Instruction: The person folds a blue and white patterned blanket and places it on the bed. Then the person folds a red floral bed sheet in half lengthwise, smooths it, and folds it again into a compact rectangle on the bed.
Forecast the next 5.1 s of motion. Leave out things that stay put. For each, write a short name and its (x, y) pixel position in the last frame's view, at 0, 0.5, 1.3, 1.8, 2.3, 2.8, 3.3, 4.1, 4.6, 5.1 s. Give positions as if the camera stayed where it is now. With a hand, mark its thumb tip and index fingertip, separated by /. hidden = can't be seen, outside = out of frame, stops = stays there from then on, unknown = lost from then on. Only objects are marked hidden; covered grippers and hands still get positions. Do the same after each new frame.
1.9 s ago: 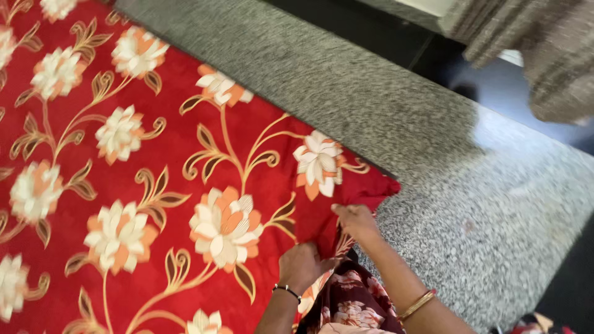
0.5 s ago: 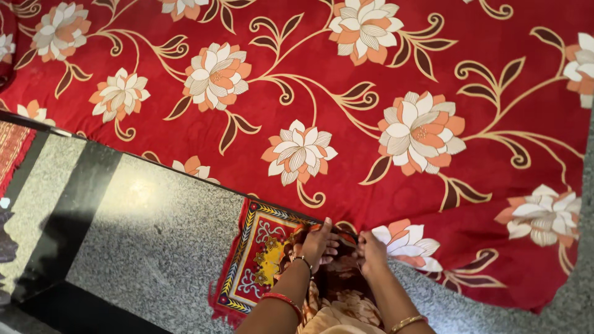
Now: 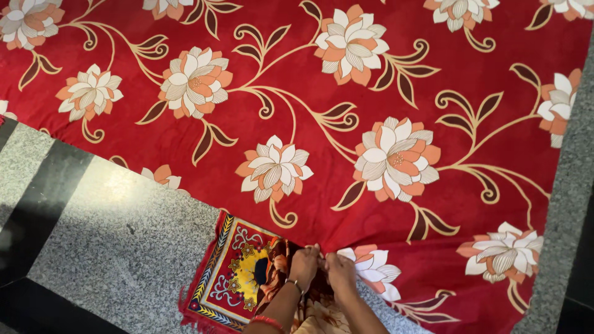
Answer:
red floral bed sheet: (306, 111) (311, 106) (288, 81) (291, 85) (303, 94) (347, 115) (436, 132) (433, 108) (456, 83) (459, 70)
left hand: (317, 244)/(322, 258) (309, 246)/(308, 261) (268, 213)/(274, 233) (264, 219)/(265, 235) (263, 218)/(264, 233) (397, 268)/(389, 281) (543, 285)/(529, 291) (572, 229)/(532, 220) (538, 194)/(557, 210) (500, 201)/(510, 202)
right hand: (330, 257)/(329, 269) (329, 257)/(330, 273) (341, 240)/(344, 255) (337, 244)/(341, 256) (347, 254)/(345, 267) (456, 308)/(449, 320) outside outside outside (579, 136)/(585, 140)

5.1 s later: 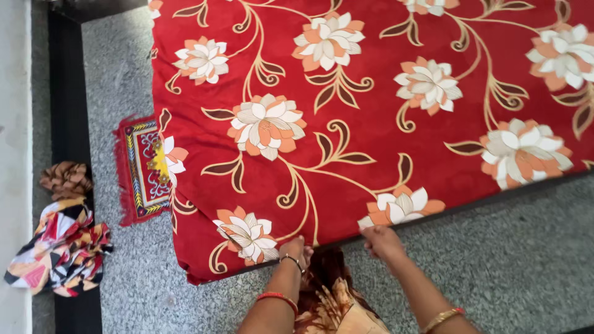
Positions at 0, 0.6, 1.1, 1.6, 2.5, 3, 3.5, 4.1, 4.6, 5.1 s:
red floral bed sheet: (353, 111) (341, 127) (335, 124) (368, 103) (410, 100) (410, 98) (411, 108) (454, 81) (485, 68) (529, 50)
left hand: (300, 233)/(304, 240) (309, 243)/(313, 252) (308, 236)/(311, 248) (296, 223)/(302, 231) (436, 198)/(447, 214) (431, 201)/(441, 210) (445, 205)/(455, 215) (460, 189)/(470, 197) (503, 177)/(509, 185) outside
right hand: (363, 224)/(366, 234) (330, 225)/(330, 248) (329, 226)/(335, 235) (340, 207)/(342, 227) (551, 195)/(544, 204) (512, 177)/(511, 188) (513, 177)/(522, 182) (549, 151)/(556, 160) (570, 149)/(566, 157) outside

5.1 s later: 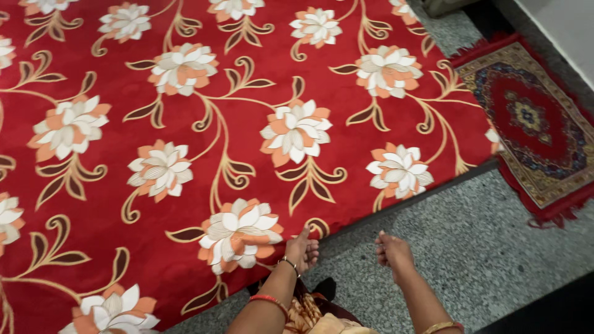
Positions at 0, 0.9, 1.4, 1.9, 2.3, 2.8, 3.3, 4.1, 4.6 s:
red floral bed sheet: (213, 139) (249, 105) (253, 104) (250, 101) (256, 90) (282, 77) (312, 80) (316, 102) (319, 97)
left hand: (305, 225)/(316, 243) (309, 227)/(313, 232) (310, 235)/(311, 243) (309, 227)/(310, 236) (304, 215)/(308, 224) (309, 197)/(312, 201) (414, 183)/(418, 195) (421, 191)/(429, 196) (436, 186)/(442, 190)
right hand: (381, 233)/(377, 243) (370, 194)/(375, 217) (368, 193)/(367, 205) (374, 181)/(376, 189) (381, 173)/(381, 187) (393, 170)/(392, 182) (483, 170)/(480, 180) (476, 162)/(482, 170) (478, 154)/(484, 162)

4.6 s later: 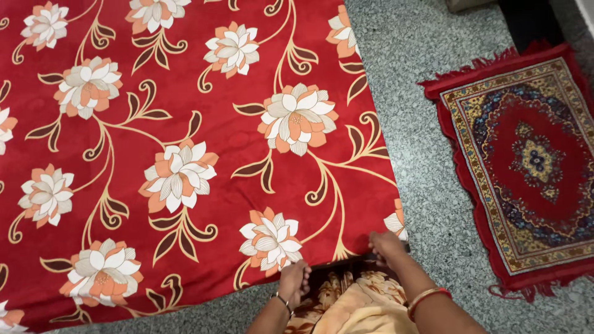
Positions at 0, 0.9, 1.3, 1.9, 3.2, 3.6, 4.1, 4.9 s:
red floral bed sheet: (186, 148) (173, 148) (175, 143) (219, 153) (227, 145) (239, 143) (244, 136) (238, 130)
left hand: (305, 264)/(306, 272) (302, 261)/(304, 276) (295, 249)/(296, 264) (353, 240)/(355, 241) (378, 205)/(384, 203) (390, 209)/(399, 208) (405, 209)/(419, 209) (407, 211)/(420, 211)
right hand: (370, 235)/(372, 246) (370, 240)/(373, 247) (372, 234)/(376, 244) (438, 204)/(443, 213) (420, 113)/(429, 120) (384, 122)/(397, 127) (371, 124)/(387, 127) (385, 113)/(392, 120)

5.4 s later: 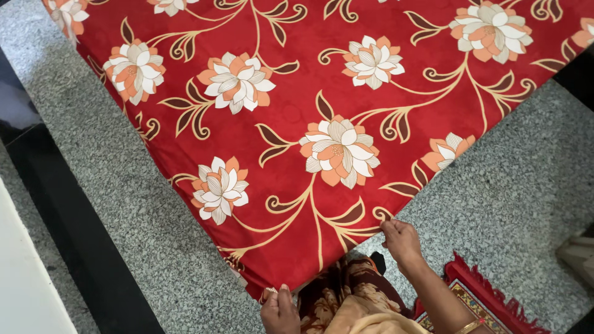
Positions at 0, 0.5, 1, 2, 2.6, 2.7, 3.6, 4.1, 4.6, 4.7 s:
red floral bed sheet: (288, 102) (290, 85) (326, 45) (346, 67) (350, 71) (350, 72) (358, 64) (361, 44) (408, 8) outside
left hand: (284, 287)/(286, 311) (276, 265)/(281, 278) (368, 196)/(357, 191) (407, 187)/(420, 191) (427, 186)/(434, 194) (427, 185)/(435, 194) (430, 186)/(438, 200) (413, 167)/(421, 178) (493, 105)/(492, 111) (507, 98)/(510, 106)
right hand: (383, 223)/(379, 233) (369, 213)/(372, 223) (427, 203)/(424, 213) (477, 125)/(474, 143) (474, 135)/(478, 150) (467, 139)/(474, 157) (487, 136)/(490, 147) (475, 128)/(477, 140) (538, 90)/(524, 105) (557, 84)/(543, 98)

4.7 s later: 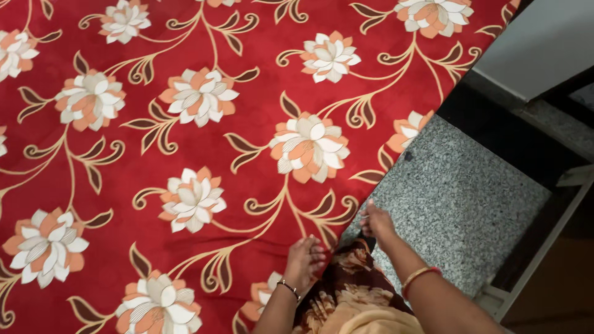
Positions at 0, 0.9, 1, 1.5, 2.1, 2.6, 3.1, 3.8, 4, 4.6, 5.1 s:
red floral bed sheet: (200, 144) (237, 139) (238, 133) (239, 124) (242, 95) (260, 75) (292, 71) (296, 85) (300, 81) (307, 67) (308, 56)
left hand: (311, 237)/(317, 243) (334, 235)/(339, 241) (335, 235)/(339, 241) (336, 234)/(341, 245) (315, 210)/(319, 211) (359, 165)/(363, 168) (391, 148)/(407, 154) (401, 156)/(404, 158) (406, 155)/(409, 158) (414, 137)/(421, 149) (392, 112)/(399, 122)
right hand: (370, 201)/(363, 215) (377, 178)/(381, 186) (379, 179)/(383, 187) (387, 171)/(385, 180) (373, 162)/(375, 171) (413, 132)/(410, 143) (437, 101)/(441, 111) (434, 108)/(442, 111) (440, 103)/(443, 113) (452, 94)/(452, 103) (438, 70)/(443, 80)

